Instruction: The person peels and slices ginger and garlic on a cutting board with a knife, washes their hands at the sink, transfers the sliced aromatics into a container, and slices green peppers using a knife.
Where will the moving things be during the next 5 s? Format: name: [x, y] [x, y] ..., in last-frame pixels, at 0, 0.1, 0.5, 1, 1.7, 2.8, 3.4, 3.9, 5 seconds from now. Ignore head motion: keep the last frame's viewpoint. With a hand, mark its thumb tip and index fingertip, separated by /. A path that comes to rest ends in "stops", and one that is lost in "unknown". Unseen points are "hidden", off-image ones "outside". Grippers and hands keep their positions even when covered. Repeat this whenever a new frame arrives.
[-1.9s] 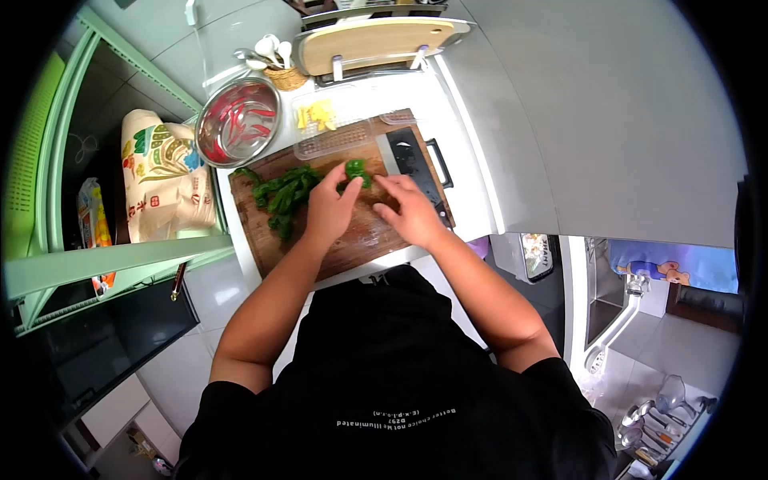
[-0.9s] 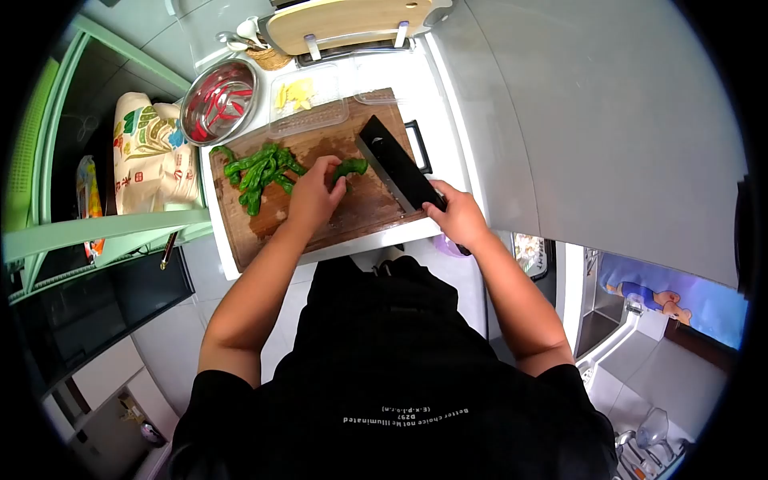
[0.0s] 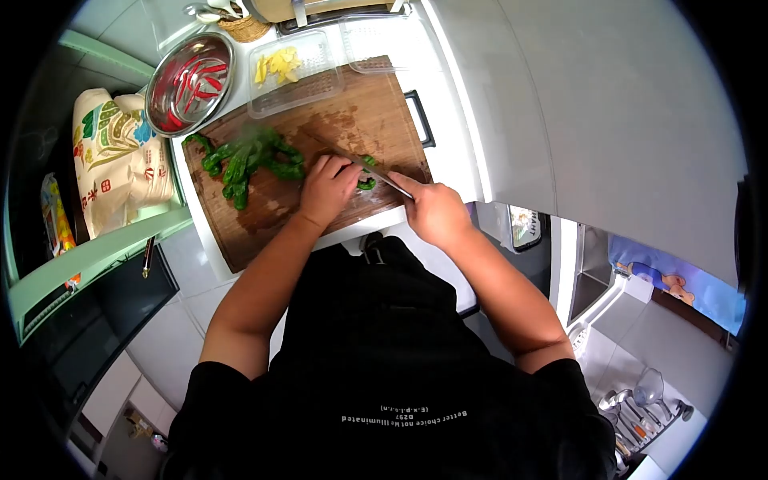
black cleaver: [382, 179] [383, 179] [380, 177] [398, 149] [396, 160] [394, 182] [406, 163] [394, 167] [389, 151]
green pepper: [364, 172] [363, 172] [363, 170] [354, 174] [353, 177] [350, 156] [348, 151] [354, 160] [356, 171]
left hand: [355, 176]/[359, 168] [355, 175]/[359, 168] [356, 176]/[358, 169] [350, 176]/[341, 163] [346, 190]/[347, 177] [352, 174]/[344, 168] [351, 166]/[340, 133] [351, 185]/[352, 166] [351, 166]/[339, 157]
right hand: [411, 201]/[395, 175] [417, 206]/[400, 181] [412, 202]/[398, 181] [417, 189]/[413, 182] [428, 194]/[416, 179] [443, 213]/[428, 193] [433, 202]/[428, 197] [434, 206]/[424, 190] [416, 189]/[412, 184]

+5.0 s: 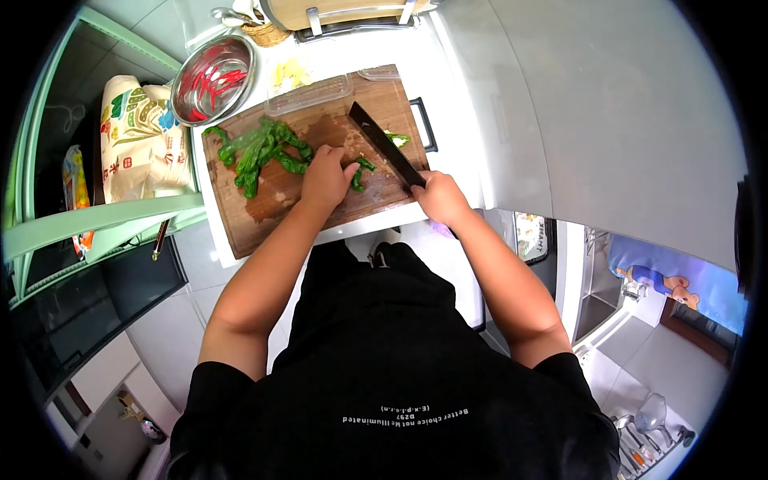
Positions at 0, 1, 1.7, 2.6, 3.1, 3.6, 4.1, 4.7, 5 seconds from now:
black cleaver: [391, 152] [394, 160] [409, 160] [383, 188] [387, 161] [394, 171] [378, 176] [375, 182] [363, 168]
left hand: [354, 165]/[344, 156] [366, 181]/[360, 168] [356, 170]/[353, 161] [352, 179]/[350, 176] [339, 183]/[342, 171] [351, 178]/[350, 164] [353, 175]/[350, 170] [353, 176]/[349, 171] [353, 182]/[351, 173]
right hand: [414, 189]/[412, 185] [421, 197]/[411, 185] [434, 204]/[428, 193] [429, 219]/[416, 201] [411, 199]/[408, 195] [421, 207]/[414, 201] [411, 211]/[402, 194] [412, 214]/[405, 199] [395, 196]/[389, 187]

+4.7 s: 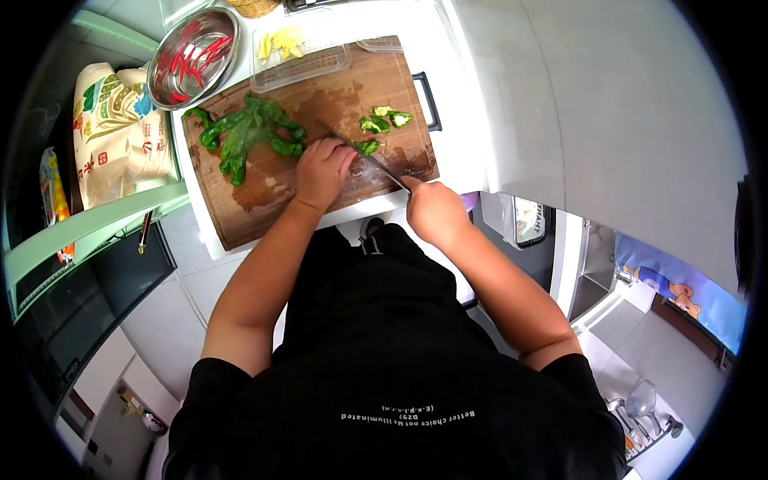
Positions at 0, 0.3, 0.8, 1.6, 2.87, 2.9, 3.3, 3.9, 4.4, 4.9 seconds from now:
black cleaver: [376, 164] [363, 149] [383, 150] [368, 129] [367, 162] [369, 166] [350, 159] [366, 143] [368, 174] [370, 137]
green pepper: hidden hidden hidden [287, 149] [340, 149] [340, 150] [339, 150] [335, 152] [333, 152] [329, 158]
left hand: [351, 157]/[347, 152] [352, 164]/[349, 155] [352, 161]/[353, 151] [277, 160]/[281, 146] [330, 159]/[337, 150] [330, 160]/[337, 151] [332, 164]/[338, 155] [332, 163]/[331, 154] [326, 165]/[327, 158] [323, 159]/[321, 149]
right hand: [416, 200]/[408, 183] [398, 179]/[390, 170] [419, 191]/[407, 175] [388, 179]/[389, 179] [409, 201]/[399, 182] [410, 201]/[400, 182] [398, 196]/[391, 180] [398, 184]/[391, 176] [415, 211]/[407, 194] [396, 182]/[393, 178]

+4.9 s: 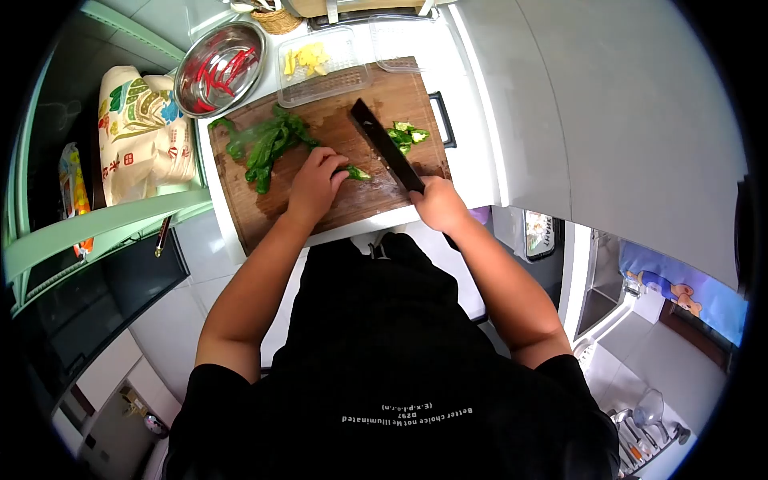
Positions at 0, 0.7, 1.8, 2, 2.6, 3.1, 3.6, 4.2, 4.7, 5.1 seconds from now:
black cleaver: [390, 152] [389, 181] [379, 171] [382, 177] [385, 154] [376, 183] [388, 150] [407, 138] [386, 159] [383, 170]
green pepper: [352, 172] [359, 162] [359, 159] [358, 160] [360, 170] [356, 167] [349, 168] [369, 149] hidden hidden
left hand: [346, 172]/[344, 162] [353, 173]/[352, 166] [352, 170]/[353, 165] [350, 172]/[355, 165] [346, 171]/[348, 163] [344, 179]/[349, 172] [341, 171]/[341, 161] [365, 156]/[366, 146] [298, 139]/[311, 125] [304, 150]/[309, 135]
right hand: [413, 195]/[410, 192] [430, 215]/[422, 200] [416, 200]/[408, 187] [431, 212]/[424, 202] [412, 193]/[409, 191] [420, 217]/[412, 208] [407, 192]/[409, 190] [427, 186]/[426, 182] [410, 204]/[409, 201] [410, 211]/[412, 211]

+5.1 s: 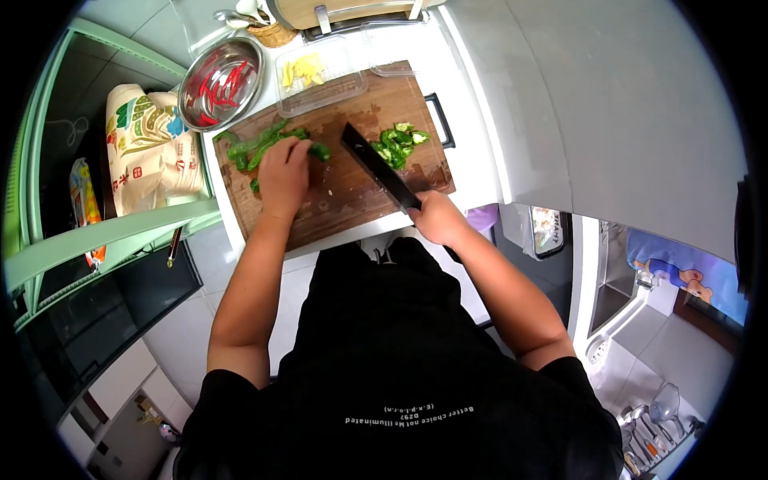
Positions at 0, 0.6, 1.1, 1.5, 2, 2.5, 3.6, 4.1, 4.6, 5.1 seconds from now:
black cleaver: [383, 173] [386, 161] [375, 185] [365, 178] [383, 160] [367, 188] [382, 168] [373, 193] [359, 170] [383, 162]
green pepper: [316, 150] [347, 167] [351, 175] [341, 172] [347, 176] [345, 176] [348, 178] [348, 183] [345, 185] [342, 177]
left hand: [304, 157]/[308, 142] [334, 171]/[339, 159] [351, 184]/[349, 176] [351, 185]/[348, 176] [343, 181]/[341, 172] [348, 186]/[343, 179] [340, 181]/[342, 172] [337, 188]/[340, 182] [339, 188]/[336, 182] [329, 179]/[328, 175]
right hand: [411, 211]/[413, 212] [411, 203]/[412, 203] [412, 212]/[404, 197] [407, 205]/[398, 197] [413, 198]/[408, 195] [412, 221]/[404, 206] [414, 206]/[408, 200] [417, 224]/[409, 211] [393, 203]/[388, 198] [412, 203]/[408, 198]

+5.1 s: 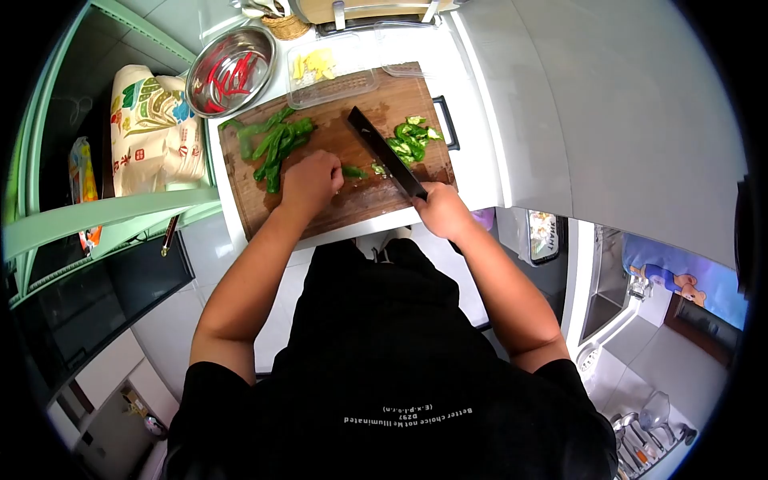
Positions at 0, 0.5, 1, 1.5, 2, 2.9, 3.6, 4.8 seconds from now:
black cleaver: [390, 160] [385, 163] [384, 164] [367, 189] [375, 157] [372, 190] [378, 155] [353, 180]
left hand: [336, 173]/[334, 169] [347, 185]/[349, 175] [343, 181]/[344, 173] [340, 182]/[339, 179] [335, 178]/[334, 171] [332, 185]/[335, 177] [329, 176]/[329, 167] [334, 181]/[337, 176]
right hand: [417, 201]/[412, 196] [414, 205]/[407, 196] [414, 205]/[406, 197] [406, 221]/[400, 210] [394, 198]/[397, 196] [415, 224]/[408, 210] [396, 196]/[400, 200] [390, 211]/[383, 204]

